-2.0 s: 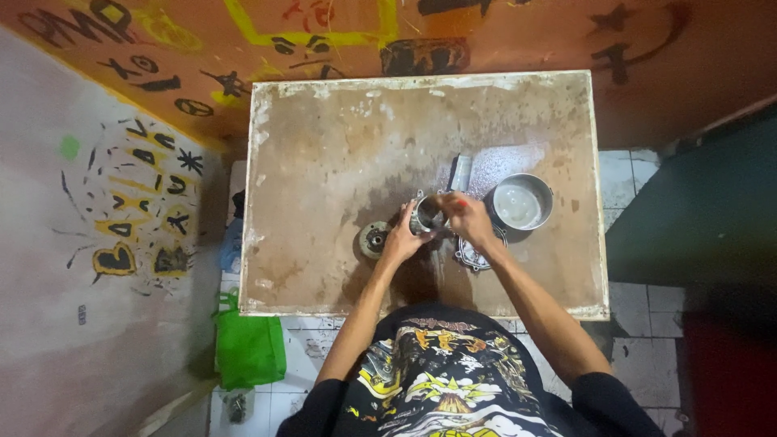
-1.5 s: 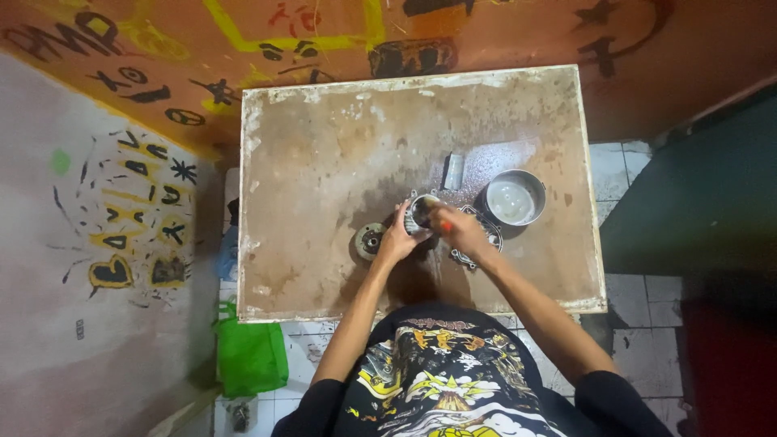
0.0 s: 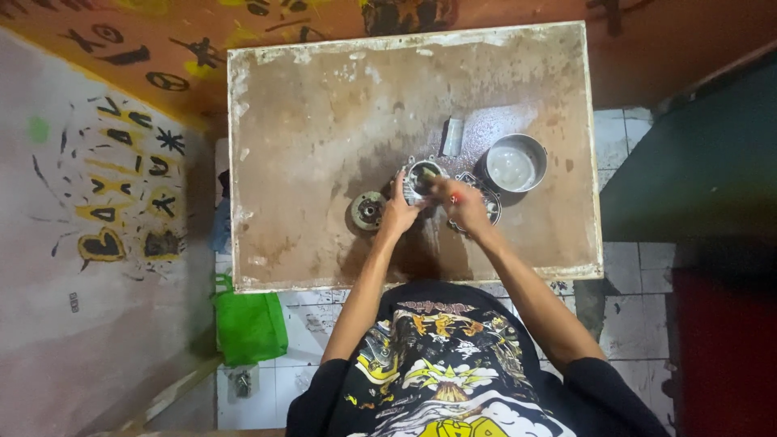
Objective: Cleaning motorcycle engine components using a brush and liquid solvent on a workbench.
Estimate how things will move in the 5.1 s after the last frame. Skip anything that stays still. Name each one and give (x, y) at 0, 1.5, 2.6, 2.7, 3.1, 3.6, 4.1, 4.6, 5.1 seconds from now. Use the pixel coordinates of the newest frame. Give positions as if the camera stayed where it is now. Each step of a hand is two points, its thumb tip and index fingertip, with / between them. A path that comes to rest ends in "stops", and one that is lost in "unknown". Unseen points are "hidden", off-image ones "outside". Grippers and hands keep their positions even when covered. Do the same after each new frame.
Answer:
left hand: (427, 201)/(400, 169) (427, 206)/(405, 170) (429, 211)/(404, 174) (424, 213)/(402, 174) (432, 208)/(401, 174) (429, 211)/(399, 176) (431, 212)/(403, 176) (424, 216)/(402, 178) (433, 212)/(404, 178)
right hand: (447, 183)/(448, 189) (447, 198)/(439, 184) (446, 205)/(433, 195) (438, 211)/(425, 200) (444, 207)/(430, 198) (444, 194)/(437, 183) (446, 200)/(435, 186) (440, 204)/(432, 197) (447, 185)/(452, 182)

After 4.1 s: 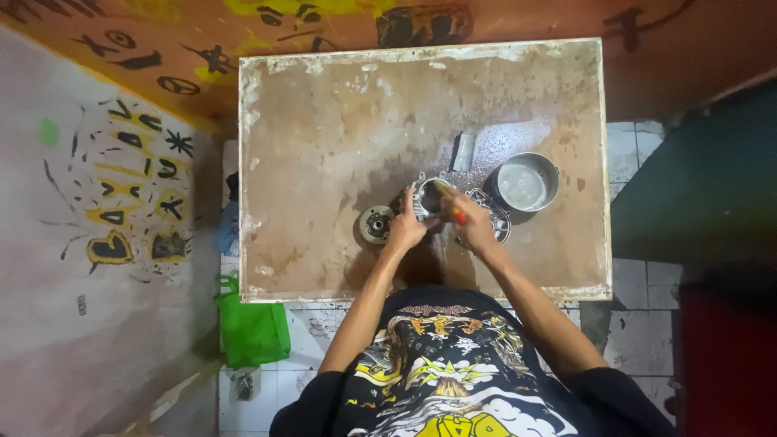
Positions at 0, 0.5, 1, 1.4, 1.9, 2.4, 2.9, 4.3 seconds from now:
right hand: (451, 209)/(441, 195) (446, 212)/(438, 205) (454, 194)/(458, 192) (453, 205)/(452, 206) (458, 199)/(457, 202) stops

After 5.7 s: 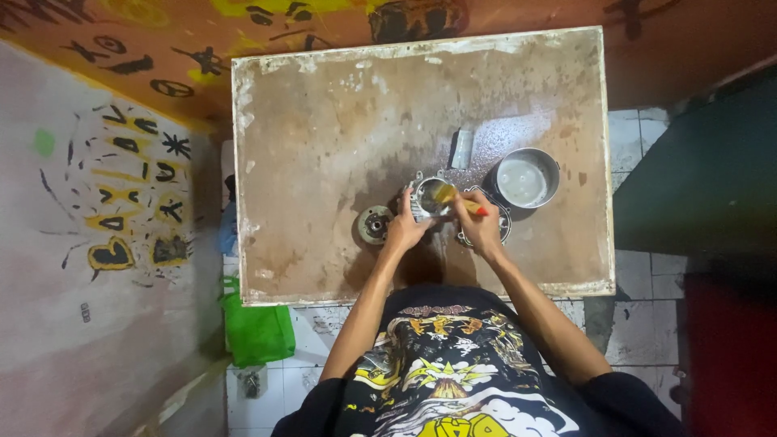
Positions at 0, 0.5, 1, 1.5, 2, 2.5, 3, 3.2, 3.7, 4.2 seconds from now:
paintbrush with red-tipped wooden handle: (461, 202) (451, 211) (453, 209) (461, 201) (449, 213) (458, 206) (465, 196) (443, 215) (458, 208) (462, 196)
right hand: (456, 199)/(455, 201) (450, 206)/(450, 208) (448, 212)/(448, 209) (458, 199)/(461, 198) (445, 210)/(446, 209) (453, 207)/(452, 207) (461, 193)/(461, 197) (438, 216)/(442, 208) (453, 210)/(451, 210) (460, 191)/(458, 194)

